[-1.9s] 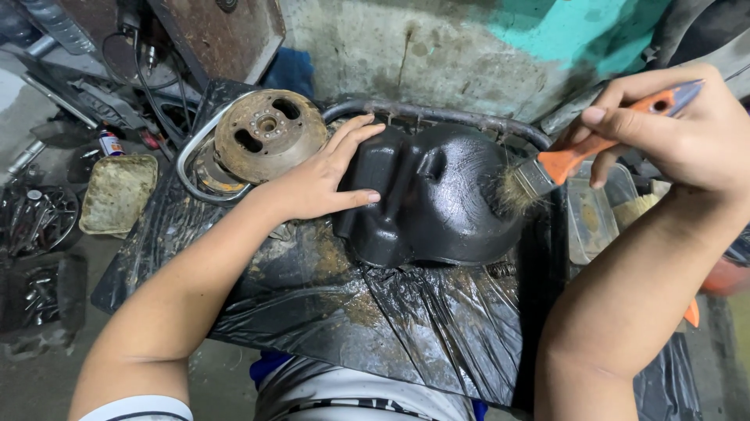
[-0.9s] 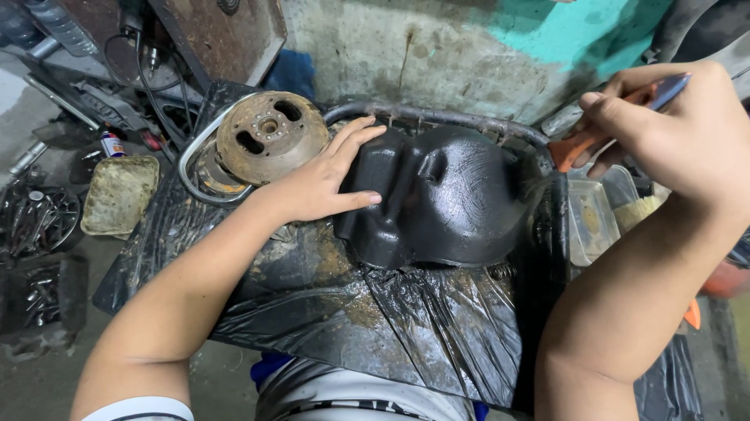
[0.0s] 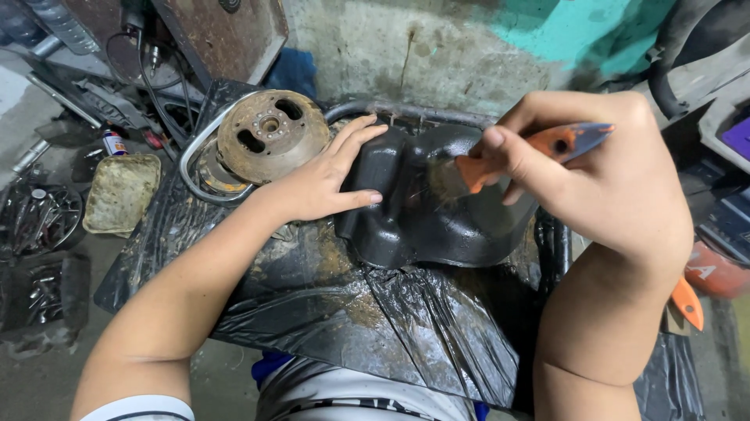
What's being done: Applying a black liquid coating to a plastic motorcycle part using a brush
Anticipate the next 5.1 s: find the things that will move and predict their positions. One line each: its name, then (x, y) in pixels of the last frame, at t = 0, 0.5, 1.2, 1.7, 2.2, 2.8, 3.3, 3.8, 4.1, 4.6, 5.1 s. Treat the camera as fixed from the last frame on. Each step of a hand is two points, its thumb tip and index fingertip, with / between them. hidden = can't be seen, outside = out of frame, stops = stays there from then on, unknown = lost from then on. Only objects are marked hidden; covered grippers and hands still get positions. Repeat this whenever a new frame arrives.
worn orange paintbrush with blue tip: (516, 157) (520, 174) (610, 177) (563, 183) (519, 199) (491, 220) (563, 227) (559, 190) (580, 171) (590, 140) (590, 122)
right hand: (485, 131)/(497, 164) (495, 159)/(506, 183) (593, 164)/(590, 168) (544, 169)/(540, 185) (494, 223)/(492, 212) (493, 246)/(489, 247) (564, 243)/(551, 248) (549, 185)/(524, 188) (550, 160)/(541, 155) (575, 113)/(576, 102) (534, 127)/(561, 150)

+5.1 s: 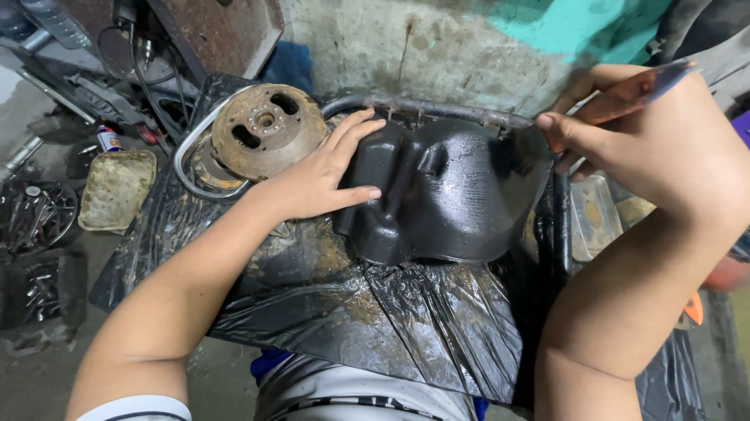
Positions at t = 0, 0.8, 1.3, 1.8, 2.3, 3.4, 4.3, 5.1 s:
black plastic motorcycle cover: (430, 192) (430, 191) (432, 189) (434, 204) stops
worn orange paintbrush with blue tip: (592, 115) (529, 119) (534, 95) (575, 87) (547, 129) (572, 108) (597, 102) (585, 93)
left hand: (380, 194)/(384, 122) (382, 187)/(380, 121) (383, 191)/(370, 112) (377, 216)/(380, 115) (354, 159)/(371, 117) (358, 162)/(382, 136) stops
right hand: (534, 120)/(561, 144) (479, 133)/(489, 129) (478, 104)/(486, 116) (519, 80)/(527, 112) (484, 160)/(481, 136) (513, 108)/(527, 148) (541, 112)/(549, 131) (547, 91)/(560, 138)

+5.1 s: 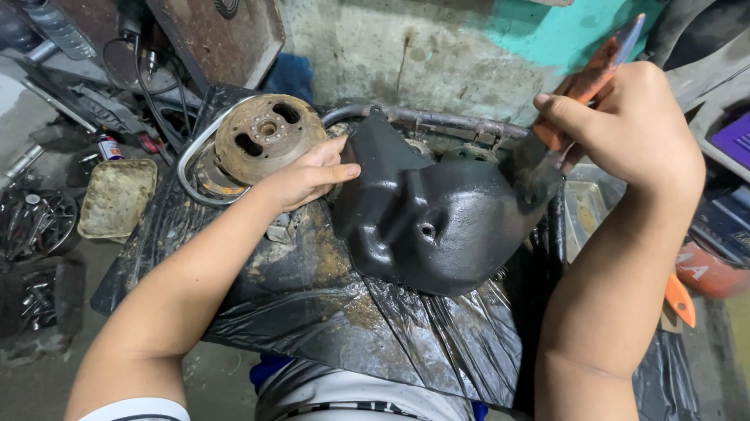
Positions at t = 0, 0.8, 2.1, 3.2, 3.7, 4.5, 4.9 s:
worn orange paintbrush with blue tip: (577, 103) (526, 140) (581, 121) (514, 182) (589, 142) (571, 135) (575, 129)
right hand: (541, 101)/(554, 145) (475, 161)/(467, 154) (573, 139)/(564, 167) (463, 211)/(457, 192) (527, 143)/(531, 171) (565, 152)/(561, 178) (575, 145)/(580, 157)

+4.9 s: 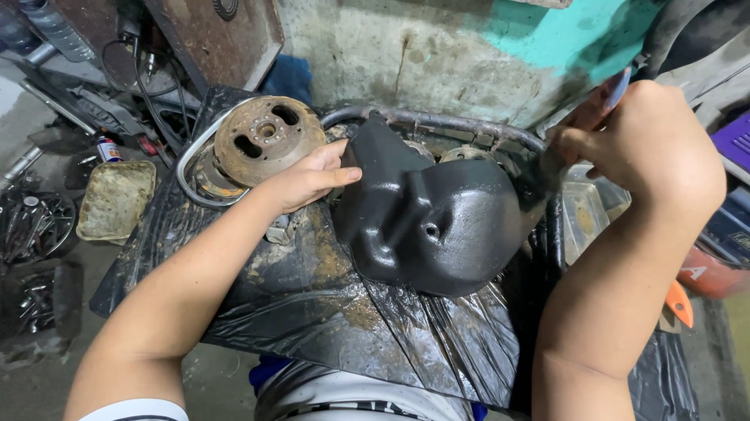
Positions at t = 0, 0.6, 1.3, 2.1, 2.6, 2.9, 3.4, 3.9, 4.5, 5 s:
worn orange paintbrush with blue tip: (574, 131) (566, 150) (568, 131) (488, 164) (510, 205) (497, 208) (520, 187) (488, 186) (387, 228) (447, 197)
left hand: (361, 175)/(381, 152) (360, 180)/(376, 162) (360, 182)/(375, 161) (363, 183)/(376, 164) (363, 183)/(374, 165) (362, 183)/(375, 167) (364, 180)/(376, 164) (360, 170)/(380, 151) (361, 170)/(377, 175) (361, 170)/(370, 163)
right hand: (575, 147)/(579, 159) (559, 161)/(557, 179) (553, 153)/(533, 161) (432, 170)/(439, 177) (462, 229)/(489, 229) (459, 246)/(451, 232) (473, 216)/(471, 202) (438, 215)/(441, 197) (374, 249)/(374, 235) (419, 222)/(410, 198)

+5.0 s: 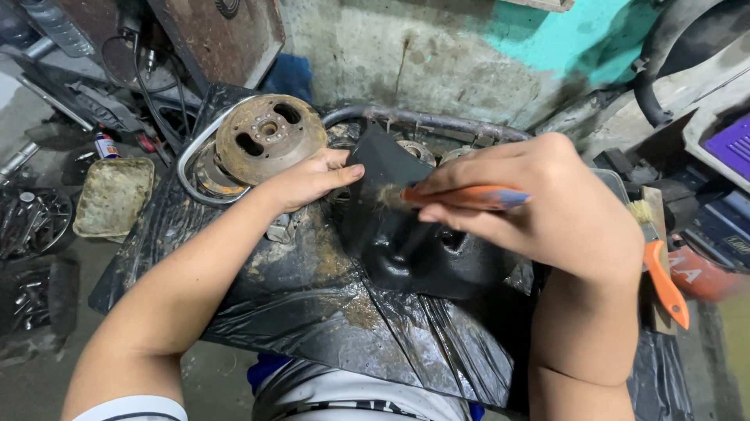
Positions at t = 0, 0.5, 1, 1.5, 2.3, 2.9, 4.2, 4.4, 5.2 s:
worn orange paintbrush with blue tip: (451, 196) (405, 160) (422, 247) (513, 159) (593, 201) (608, 162) (540, 189) (530, 220) (619, 181)
left hand: (363, 170)/(371, 163) (323, 122)/(379, 176) (360, 166)/(359, 182) (358, 164)/(324, 174) (364, 189)/(369, 194) (361, 184)/(357, 133) (379, 199)/(392, 150) (378, 198)/(390, 154) (398, 211)/(412, 147)
right hand: (423, 222)/(414, 198) (388, 180)/(383, 156) (408, 268)/(400, 262) (483, 175)/(479, 161) (540, 218)/(532, 202) (578, 157)/(581, 190) (497, 216)/(479, 185) (498, 259)/(484, 248) (563, 193)/(551, 171)

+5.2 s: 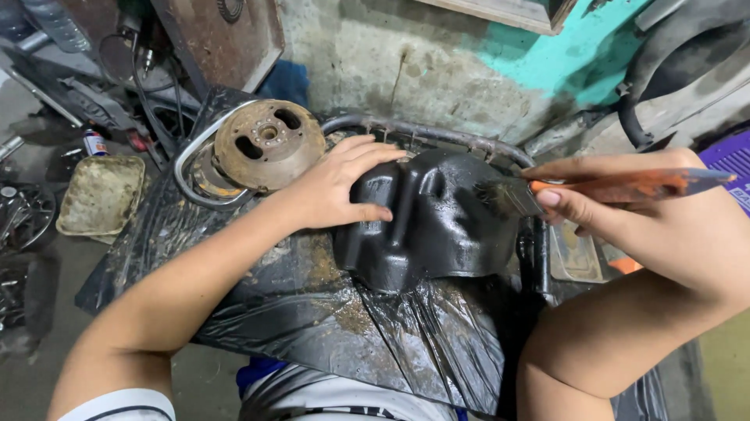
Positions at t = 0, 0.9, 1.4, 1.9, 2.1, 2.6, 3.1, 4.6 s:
black plastic motorcycle cover: (425, 220) (441, 243) (394, 240) (390, 230) (390, 233) stops
worn orange paintbrush with blue tip: (598, 189) (638, 202) (604, 123) (542, 187) (538, 202) (569, 203) (563, 224) (580, 212)
left hand: (389, 218)/(403, 156) (460, 202)/(446, 177) (386, 171)/(380, 157) (393, 159)/(419, 152) (387, 156)/(420, 151) (369, 155)/(396, 163) (370, 154)/(398, 155) (369, 152)/(390, 178)
right hand: (546, 201)/(535, 180) (589, 205)/(568, 176) (617, 78)/(563, 106) (586, 169)/(535, 170) (545, 181)/(532, 192) (550, 183)/(552, 172) (542, 203)/(528, 202) (567, 191)/(540, 198)

